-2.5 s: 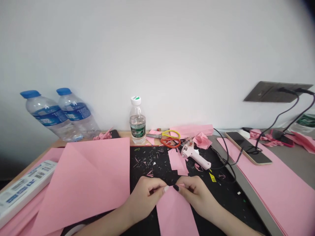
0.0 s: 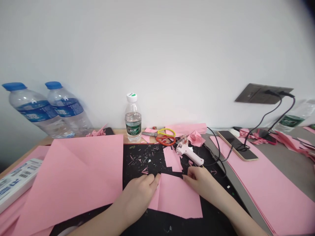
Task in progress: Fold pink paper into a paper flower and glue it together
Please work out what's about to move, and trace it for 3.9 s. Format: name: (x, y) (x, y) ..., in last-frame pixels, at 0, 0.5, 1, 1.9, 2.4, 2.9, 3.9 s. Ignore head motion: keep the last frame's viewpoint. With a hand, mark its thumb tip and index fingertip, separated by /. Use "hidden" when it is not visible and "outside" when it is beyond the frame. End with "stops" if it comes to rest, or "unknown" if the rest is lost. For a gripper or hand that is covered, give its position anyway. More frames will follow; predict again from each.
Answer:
small pink paper piece: (173, 195) (172, 199) (171, 201) (174, 176) (175, 166) (172, 175) (172, 191)
left hand: (144, 187)/(160, 176) (147, 186)/(161, 176) (149, 186)/(160, 175) (158, 188)/(161, 166) (155, 185)/(164, 171) (148, 168)/(155, 165) (146, 191)/(158, 178)
right hand: (186, 176)/(193, 183) (187, 187)/(190, 197) (186, 192)/(188, 202) (190, 166)/(192, 168) (190, 159)/(186, 158) (192, 168)/(207, 178) (187, 173)/(193, 182)

